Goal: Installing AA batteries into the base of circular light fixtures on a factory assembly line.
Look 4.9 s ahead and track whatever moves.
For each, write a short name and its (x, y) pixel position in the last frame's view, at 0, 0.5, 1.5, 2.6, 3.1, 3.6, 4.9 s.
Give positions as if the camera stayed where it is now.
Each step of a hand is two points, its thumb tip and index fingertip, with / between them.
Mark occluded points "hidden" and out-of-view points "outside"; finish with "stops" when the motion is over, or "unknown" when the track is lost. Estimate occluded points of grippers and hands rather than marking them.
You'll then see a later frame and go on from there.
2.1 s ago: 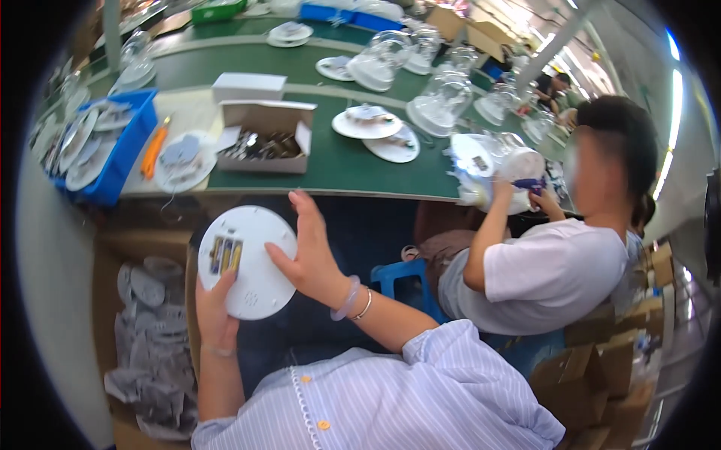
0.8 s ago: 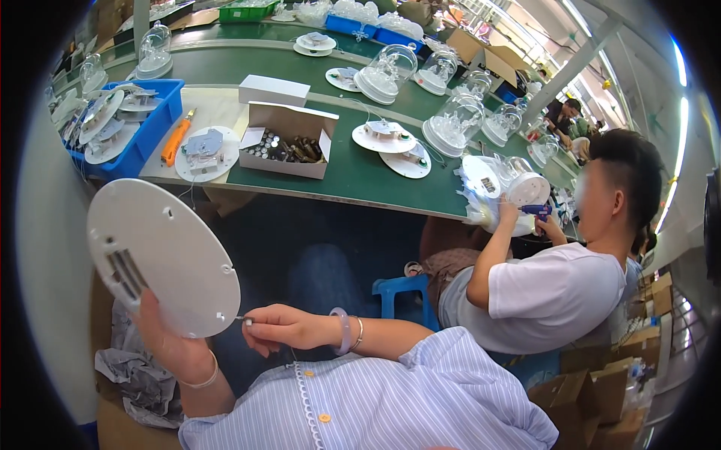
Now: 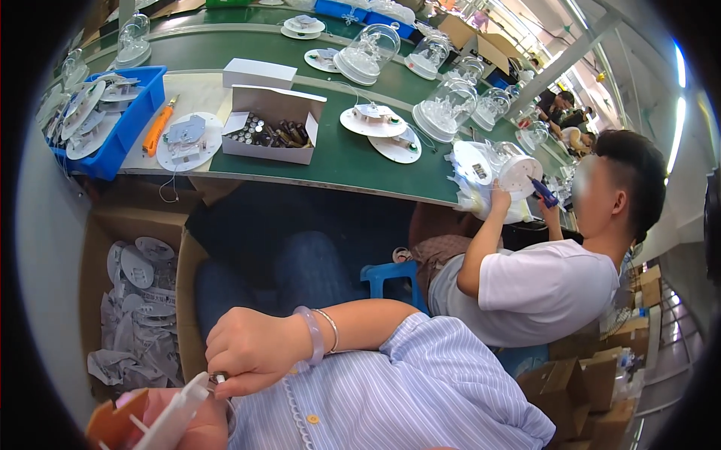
white round light base: (169, 418) (168, 398) (332, 127) (342, 114) stops
white round light base: (188, 141) (188, 141) (188, 141) (188, 141) (185, 155) (214, 195) (246, 206)
blue and gold AA battery: hidden hidden hidden hidden hidden (284, 145) (237, 239)
left hand: (131, 417)/(111, 384) outside/(120, 449) (232, 274)/(198, 261) (177, 169)/(189, 136) (168, 176)/(168, 148) (207, 217)/(207, 198) (258, 237)/(246, 211)
right hand: (223, 395)/(234, 375) (223, 388)/(233, 368) (396, 153)/(369, 150) (350, 128)/(350, 133) (282, 136)/(275, 134) (280, 135)/(273, 120) (275, 237)/(288, 198)

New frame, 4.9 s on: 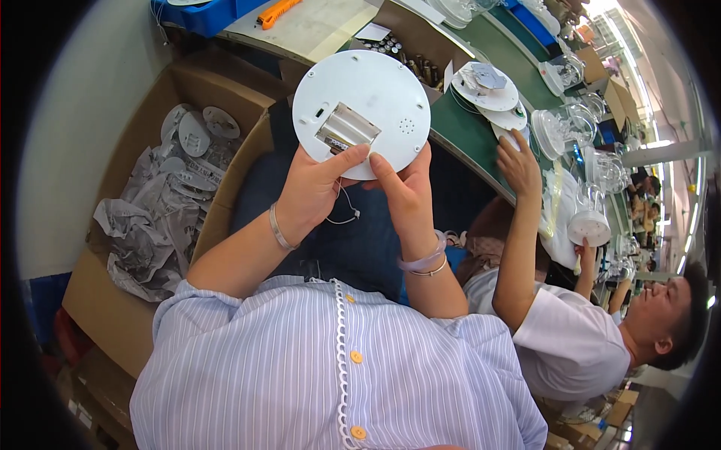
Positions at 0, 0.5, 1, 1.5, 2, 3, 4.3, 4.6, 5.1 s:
white round light base: (362, 114) (363, 114) (359, 111) (321, 100) (325, 109) (353, 122) (330, 109) (332, 106) (333, 103)
blue and gold AA battery: (336, 141) (334, 141) (344, 150) (304, 132) (306, 139) (338, 158) (309, 146) (313, 146) (323, 144)
blue and gold AA battery: hidden hidden hidden hidden (398, 52) (342, 131) (317, 133) (322, 133) (328, 131)
blue and gold AA battery: hidden hidden hidden hidden hidden hidden (405, 47) (427, 29) (355, 124)
left hand: (362, 148)/(357, 119) (353, 146)/(347, 117) (327, 134)/(343, 122) (313, 124)/(317, 108) (310, 130)/(314, 115) (320, 128)/(335, 121) (309, 122)/(308, 103) (315, 125)/(315, 105) (330, 139)/(314, 110)
right hand: (377, 157)/(403, 128) (366, 165)/(398, 140) (364, 160)/(396, 131) (394, 100)/(428, 77) (395, 56)/(401, 49) (342, 144)/(335, 125) (403, 51)/(410, 46) (419, 40)/(423, 29) (353, 133)/(363, 122)

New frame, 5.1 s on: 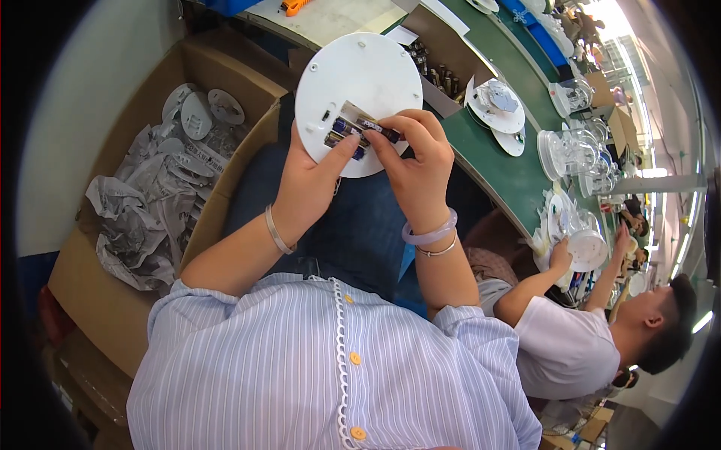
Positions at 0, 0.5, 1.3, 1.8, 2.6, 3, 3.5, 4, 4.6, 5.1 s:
white round light base: (358, 103) (358, 119) (358, 105) (293, 49) (285, 56) (143, 204) (134, 366) (136, 351) (425, 143) (556, 142)
blue and gold AA battery: (341, 144) (346, 150) (343, 146) (256, 117) (271, 94) (171, 262) hidden hidden hidden hidden
blue and gold AA battery: (348, 130) (351, 136) (350, 133) (259, 92) (269, 71) (135, 271) hidden hidden hidden hidden
blue and gold AA battery: (379, 128) (358, 124) (358, 119) (264, 67) (271, 48) (98, 274) hidden hidden hidden hidden
left hand: (351, 140)/(336, 107) (347, 142)/(351, 123) (345, 136)/(348, 115) (230, 109)/(257, 75) (245, 86)/(259, 53) (136, 281)/(109, 234) (181, 404)/(127, 416) (189, 392)/(141, 421) (368, 171)/(388, 173) (267, 129)/(259, 86)
right hand: (375, 136)/(387, 127) (388, 133)/(439, 103) (395, 130)/(404, 105) (312, 240)/(300, 243) (398, 188)/(390, 176) (356, 263)/(339, 240) (330, 288)/(314, 265) (327, 284)/(313, 265) (460, 187)/(436, 168) (552, 164)/(546, 151)

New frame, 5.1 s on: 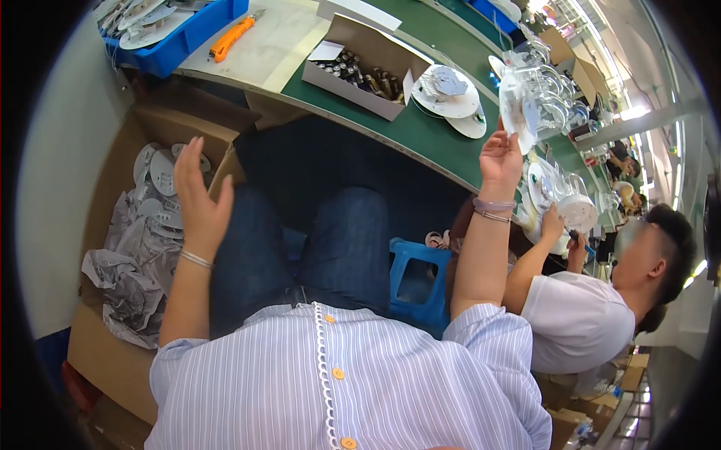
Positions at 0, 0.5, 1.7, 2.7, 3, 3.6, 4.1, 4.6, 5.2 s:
white round light base: (517, 110) (487, 129) stops
white round light base: hidden hidden (151, 212) (314, 197) (324, 186) (316, 182) (337, 200) (337, 213) (329, 216)
blue and gold AA battery: hidden hidden (415, 163) (383, 207) (384, 206) (385, 204) (324, 207) (306, 200) (302, 188)
left hand: (221, 179)/(201, 142) (179, 261)/(181, 251) (178, 219)/(179, 218) (288, 223)/(310, 224) (296, 241)/(310, 204) (299, 206)/(300, 184) (294, 203)/(310, 189) (287, 193)/(314, 193) (290, 200)/(310, 193)
right hand: (517, 134)/(508, 122) (460, 119)/(446, 110) (425, 157)/(424, 144) (361, 207)/(358, 202) (382, 196)/(375, 206) (377, 212)/(381, 181) (317, 216)/(326, 199) (307, 220)/(306, 204) (361, 195)/(383, 162)

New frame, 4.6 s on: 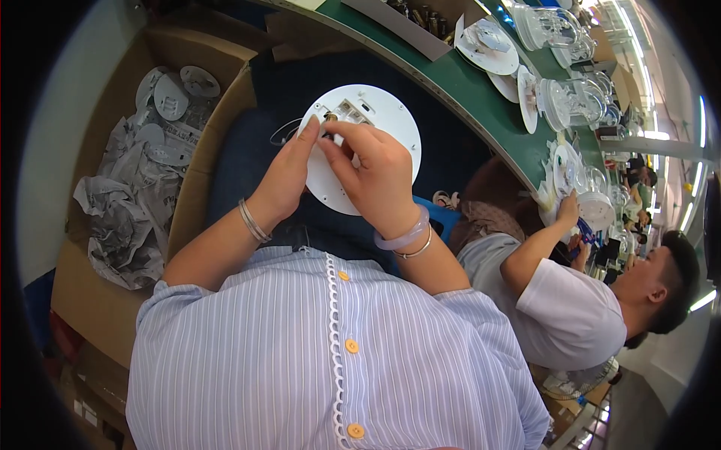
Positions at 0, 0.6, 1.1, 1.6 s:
white round light base: (360, 146) (351, 148) (344, 148) (328, 126)
blue and gold AA battery: (329, 125) (325, 113) (321, 111) (297, 95)
left hand: (307, 115)/(336, 123) (310, 123)/(332, 121) (304, 119)/(321, 117) (280, 107)/(301, 105)
right hand: (327, 148)/(329, 130) (393, 130)/(422, 100) (384, 133)/(392, 115) (406, 6)/outside

